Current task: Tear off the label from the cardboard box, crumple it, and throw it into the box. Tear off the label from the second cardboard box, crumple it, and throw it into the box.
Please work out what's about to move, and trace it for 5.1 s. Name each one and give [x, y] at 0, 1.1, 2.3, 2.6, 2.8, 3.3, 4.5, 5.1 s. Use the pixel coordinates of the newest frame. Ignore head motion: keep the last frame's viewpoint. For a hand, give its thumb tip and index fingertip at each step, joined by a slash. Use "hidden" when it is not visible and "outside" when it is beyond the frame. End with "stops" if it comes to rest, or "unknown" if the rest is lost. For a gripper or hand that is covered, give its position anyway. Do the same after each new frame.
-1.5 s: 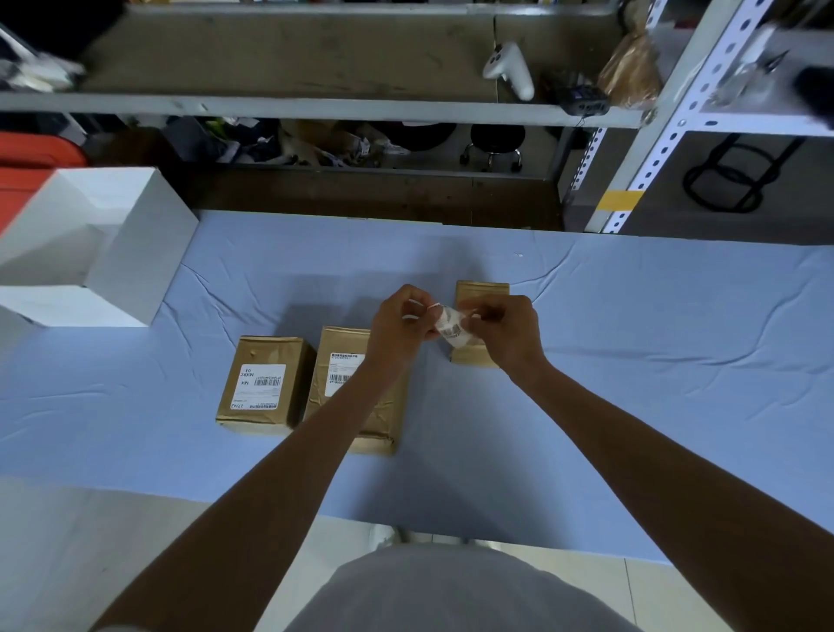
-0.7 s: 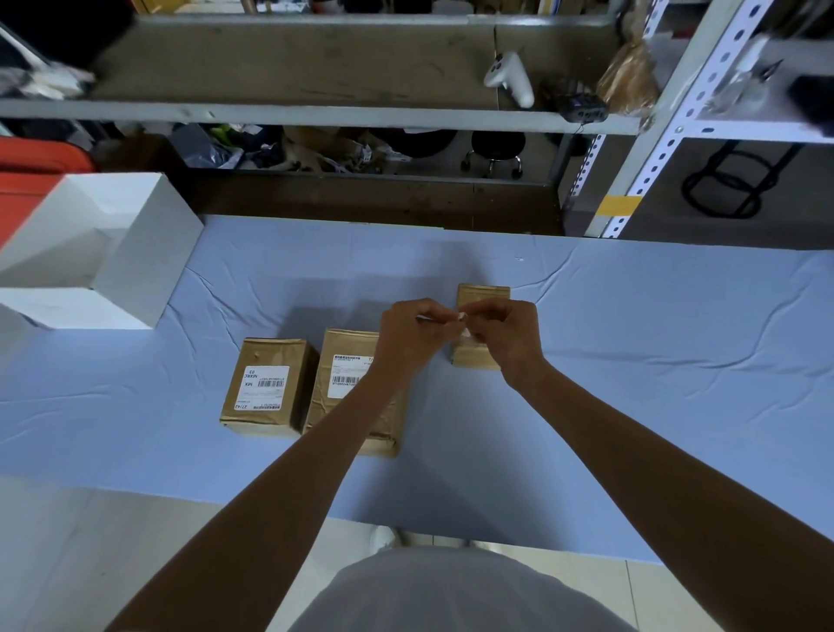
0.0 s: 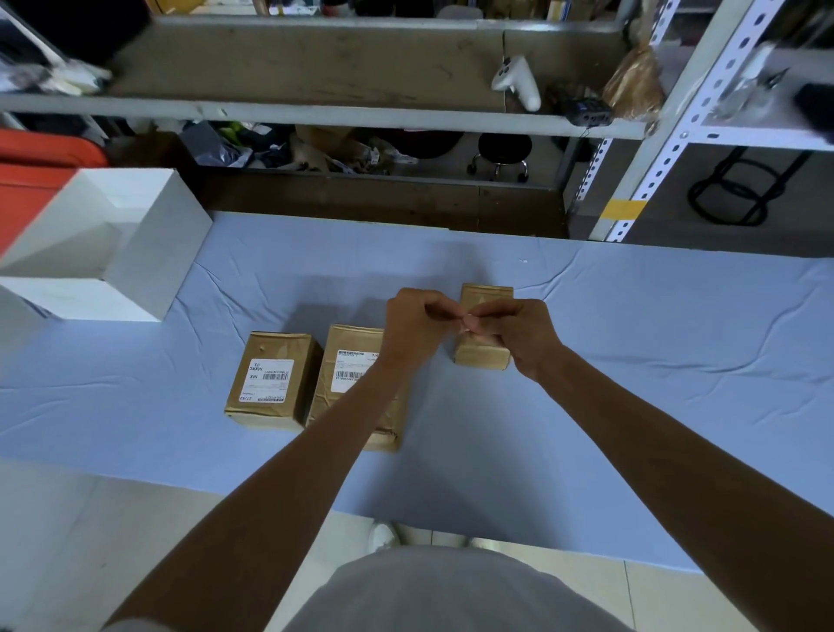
small white paper label: [465, 324] [442, 319] [203, 284] hidden hidden hidden hidden hidden
left hand: [464, 322]/[462, 312] [435, 320]/[434, 312] [202, 277]/[200, 275] [65, 285]/[56, 284] [21, 263]/[9, 257] [26, 233]/[38, 224] [227, 339]/[237, 326] [300, 357]/[311, 348]
right hand: [465, 326]/[470, 315] [446, 313]/[439, 312] [200, 276]/[200, 271] [71, 288]/[87, 270] [72, 274]/[84, 262] [83, 248]/[91, 238] [264, 329]/[288, 307] [371, 351]/[385, 345]

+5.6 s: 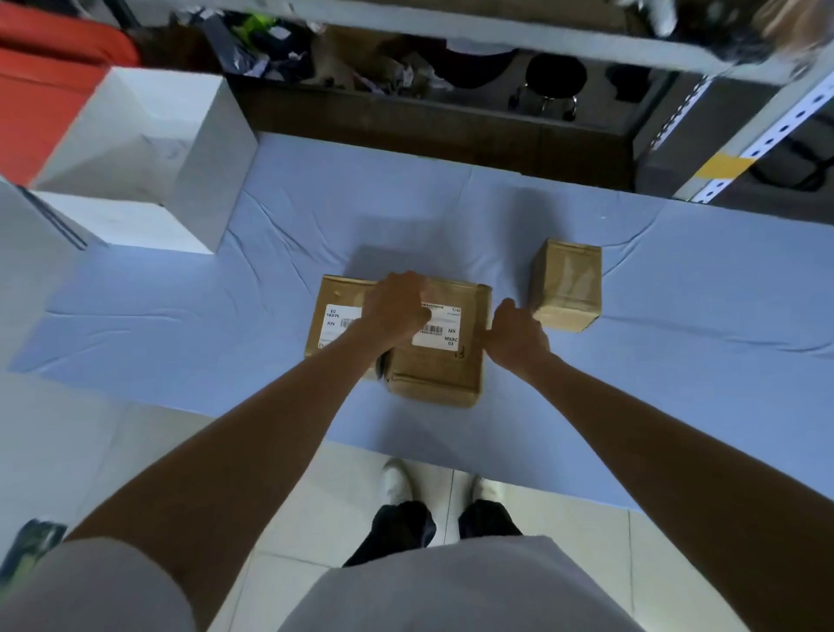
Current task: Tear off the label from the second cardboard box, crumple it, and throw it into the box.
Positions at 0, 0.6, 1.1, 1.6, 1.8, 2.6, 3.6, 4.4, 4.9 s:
large flat cardboard box: [438, 340] [443, 338] [500, 350] [516, 370] stops
white barcode shipping label: [438, 327] [445, 327] [491, 341] [509, 359] stops
left hand: [418, 312]/[426, 298] [432, 323]/[438, 314] [459, 322]/[471, 317] [475, 343]/[483, 340] [484, 342]/[488, 336] [482, 334]/[488, 330] [487, 342]/[481, 314] [487, 336]/[487, 336] [490, 334]/[487, 336]
right hand: [487, 325]/[496, 321] [465, 346]/[487, 338] [528, 357]/[543, 340] [548, 372]/[556, 369] [548, 367]/[559, 369] [548, 359]/[566, 358] [554, 356]/[562, 356] [549, 359]/[564, 360] [545, 359]/[562, 357]

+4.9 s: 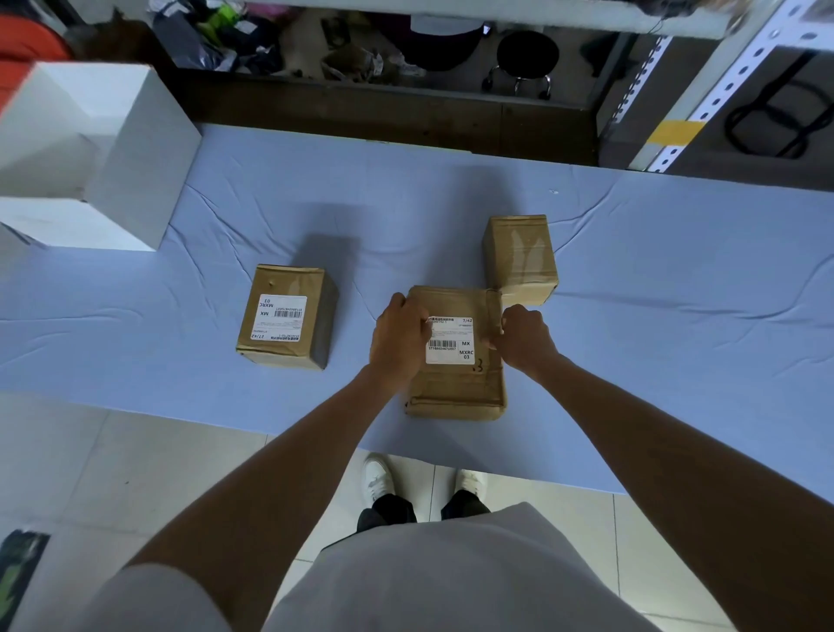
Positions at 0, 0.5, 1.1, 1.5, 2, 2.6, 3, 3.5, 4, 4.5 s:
left hand: [425, 316]/[422, 318] [423, 308]/[420, 323] [423, 310]/[421, 325] [422, 318]/[425, 327] [424, 322]/[424, 319] [426, 322]/[427, 325] [430, 327]/[432, 328] [434, 330]/[433, 330] stops
right hand: [485, 339]/[502, 336] [481, 365]/[501, 331] [479, 375]/[503, 308] stops

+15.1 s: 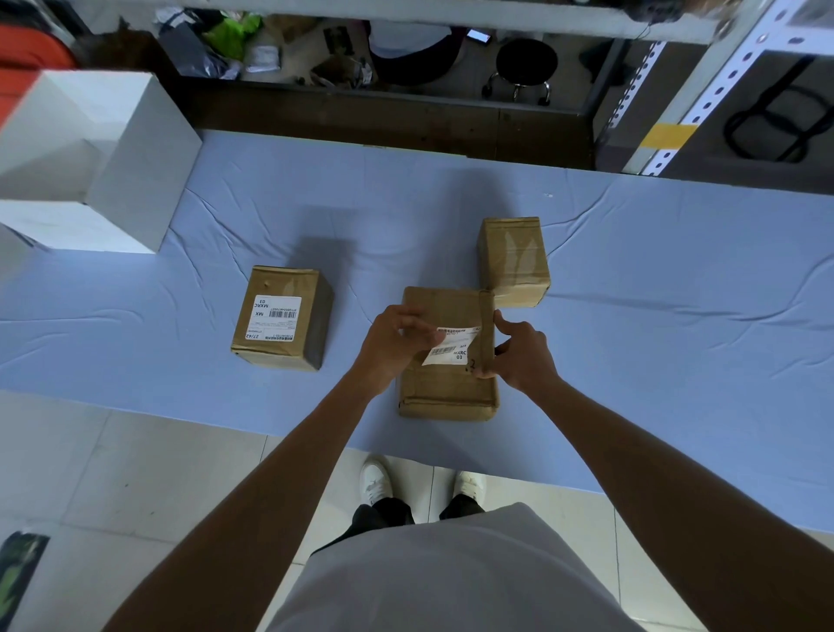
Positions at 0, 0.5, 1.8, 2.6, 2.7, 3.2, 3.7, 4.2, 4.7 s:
white barcode shipping label: [450, 345] [450, 345] [415, 311] [420, 304] [416, 304] [410, 300] [414, 299] [416, 300] [427, 319]
left hand: [445, 334]/[439, 333] [442, 334]/[436, 332] [391, 306]/[403, 310] [398, 298]/[409, 300] [396, 298]/[405, 300] [389, 294]/[400, 295] [393, 294]/[404, 295] [395, 294]/[405, 293] [404, 303]/[406, 314]
right hand: [473, 376]/[497, 313] [473, 375]/[498, 313] [465, 328]/[505, 309] [455, 322]/[517, 304] [488, 319]/[515, 302] [426, 367]/[491, 304] [432, 357]/[499, 307] [466, 331]/[503, 308] [477, 335]/[495, 324]

